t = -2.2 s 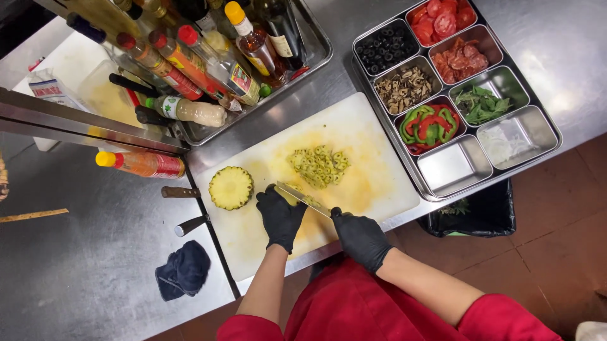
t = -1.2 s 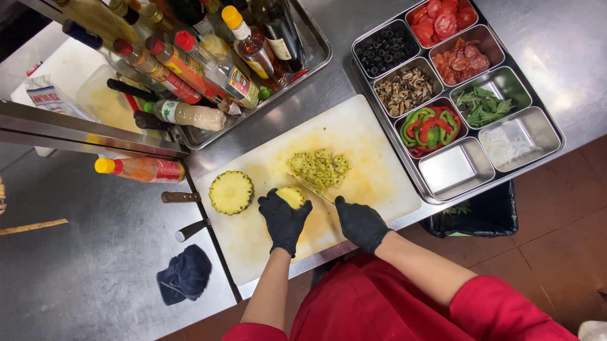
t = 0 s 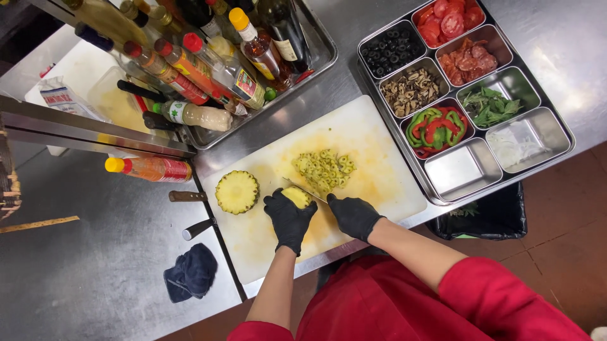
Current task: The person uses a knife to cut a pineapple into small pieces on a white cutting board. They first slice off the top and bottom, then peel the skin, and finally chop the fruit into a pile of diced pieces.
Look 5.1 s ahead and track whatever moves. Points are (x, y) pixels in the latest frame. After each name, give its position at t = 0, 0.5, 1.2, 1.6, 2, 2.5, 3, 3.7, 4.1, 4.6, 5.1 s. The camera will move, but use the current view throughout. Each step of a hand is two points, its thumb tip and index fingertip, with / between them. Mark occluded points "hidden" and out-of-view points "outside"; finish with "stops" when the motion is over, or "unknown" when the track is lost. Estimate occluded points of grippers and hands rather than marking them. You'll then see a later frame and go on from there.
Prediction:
steel chef's knife: (307, 190) (309, 200) (313, 209) (300, 180) (314, 202) (310, 198) (314, 202) (297, 185) (317, 198) (305, 191) (314, 199)
left hand: (318, 203)/(285, 193) (316, 213)/(281, 193) (315, 210)/(284, 194) (313, 216)/(282, 194) (316, 204)/(275, 188) stops
right hand: (337, 211)/(332, 198) (343, 226)/(340, 214) (346, 237)/(346, 229) (335, 210)/(333, 200) (351, 231)/(348, 220) (347, 227)/(344, 217) (353, 229)/(347, 211) (329, 205)/(325, 193) (355, 226)/(350, 208) (341, 214)/(337, 206) (353, 228)/(347, 214)

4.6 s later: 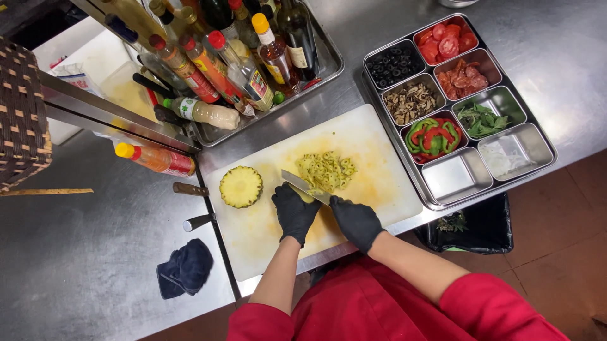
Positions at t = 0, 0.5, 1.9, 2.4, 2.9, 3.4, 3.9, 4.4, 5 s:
steel chef's knife: (308, 188) (316, 195) (314, 200) (308, 192) (307, 186) (314, 199) (311, 202) (306, 183) (308, 192)
left hand: (320, 204)/(291, 187) (315, 203)/(278, 185) (312, 202)/(284, 185) (314, 205)/(282, 186) (313, 205)/(285, 184) (308, 203)/(283, 183) (302, 203)/(282, 188) (316, 202)/(279, 189) (316, 207)/(280, 191)
right hand: (342, 211)/(338, 204) (353, 225)/(348, 212) (345, 229)/(343, 219) (335, 217)/(334, 215) (332, 215)/(329, 200) (345, 229)/(343, 216) (340, 230)/(344, 222) (333, 211)/(328, 203) (334, 222)/(331, 205)

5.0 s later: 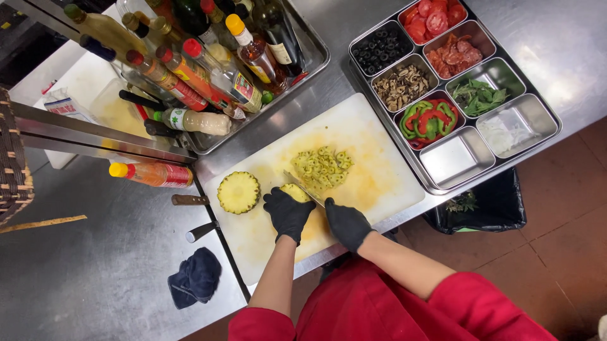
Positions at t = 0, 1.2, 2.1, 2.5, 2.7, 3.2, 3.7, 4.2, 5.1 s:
steel chef's knife: (306, 189) (296, 178) (308, 196) (309, 185) (312, 198) (312, 199) (306, 189) (306, 184) (304, 201)
left hand: (317, 203)/(280, 191) (314, 197)/(283, 186) (305, 199)/(283, 184) (309, 195)/(284, 186) (308, 197)/(273, 190) (313, 207)/(280, 185) (313, 206)/(281, 185) (310, 208)/(281, 183) (305, 205)/(276, 185)
right hand: (335, 217)/(331, 200) (327, 204)/(323, 188) (339, 223)/(338, 215) (346, 213)/(341, 196) (348, 230)/(343, 212) (343, 233)/(340, 223) (334, 222)/(333, 216) (332, 213)/(331, 195) (337, 234)/(338, 224)

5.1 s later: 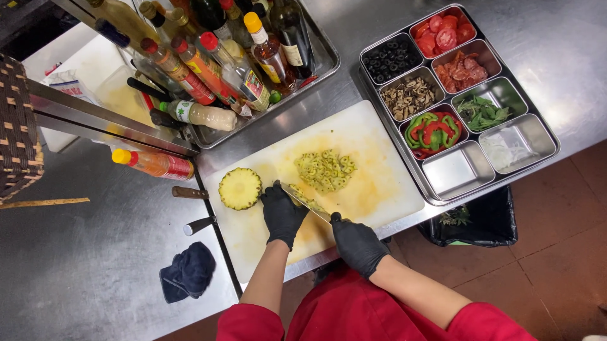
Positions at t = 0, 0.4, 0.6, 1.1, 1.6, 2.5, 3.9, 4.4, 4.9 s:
steel chef's knife: (307, 202) (300, 195) (290, 185) (321, 187) (310, 198) (309, 193) (312, 192) (316, 189) (307, 196)
left hand: (307, 206)/(280, 184) (303, 201)/(285, 189) (301, 201)/(284, 191) (306, 215)/(291, 179) (312, 207)/(284, 189) (313, 209)/(283, 185) (314, 210)/(284, 188) (309, 207)/(278, 175) (303, 204)/(277, 179)
right hand: (339, 237)/(340, 227) (331, 224)/(328, 213) (320, 212)/(315, 195) (349, 222)/(349, 202) (340, 230)/(341, 227) (337, 222)/(334, 213) (339, 222)/(334, 207) (345, 221)/(344, 204) (337, 227)/(336, 214)

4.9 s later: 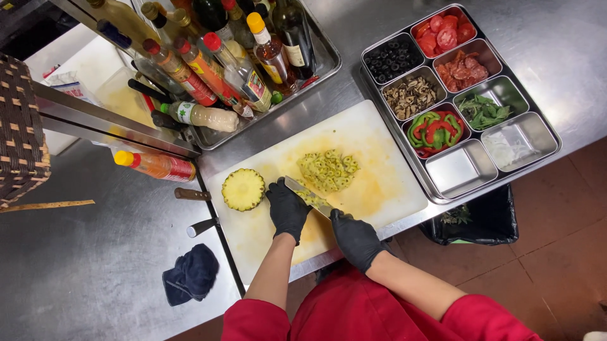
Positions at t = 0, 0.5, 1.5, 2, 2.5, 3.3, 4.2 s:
steel chef's knife: (310, 197) (303, 183) (315, 175) (310, 203) (305, 193) (313, 193) (309, 202)
right hand: (341, 227)/(339, 215) (331, 212)/(328, 203) (338, 209)/(340, 190) (344, 238)/(342, 218) (333, 225)/(329, 208) (341, 224)/(338, 212) (340, 231)/(339, 224)

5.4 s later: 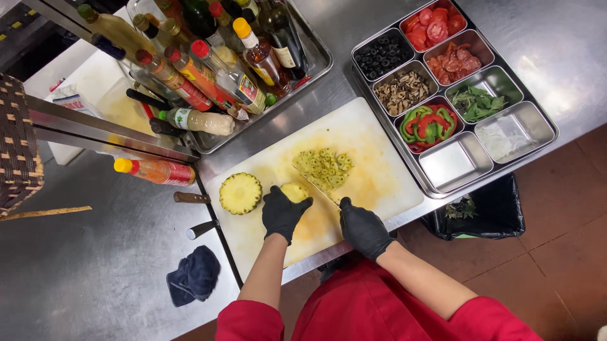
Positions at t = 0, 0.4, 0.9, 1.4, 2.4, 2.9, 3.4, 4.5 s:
steel chef's knife: (320, 189) (312, 203) (316, 206) (306, 175) (317, 199) (318, 198) (310, 192) (316, 197)
left hand: (310, 202)/(279, 187) (312, 204)/(285, 187) (310, 203)/(282, 182) (307, 211)/(280, 179) (310, 208)/(285, 181) (309, 209)/(286, 182) (309, 211)/(285, 184) (304, 214)/(287, 179)
right hand: (345, 220)/(346, 200) (344, 234)/(345, 221) (349, 232)/(348, 221) (339, 206)/(335, 188) (343, 227)/(346, 216) (344, 226)/(348, 215) (344, 222)/(337, 206) (346, 231)/(344, 214)

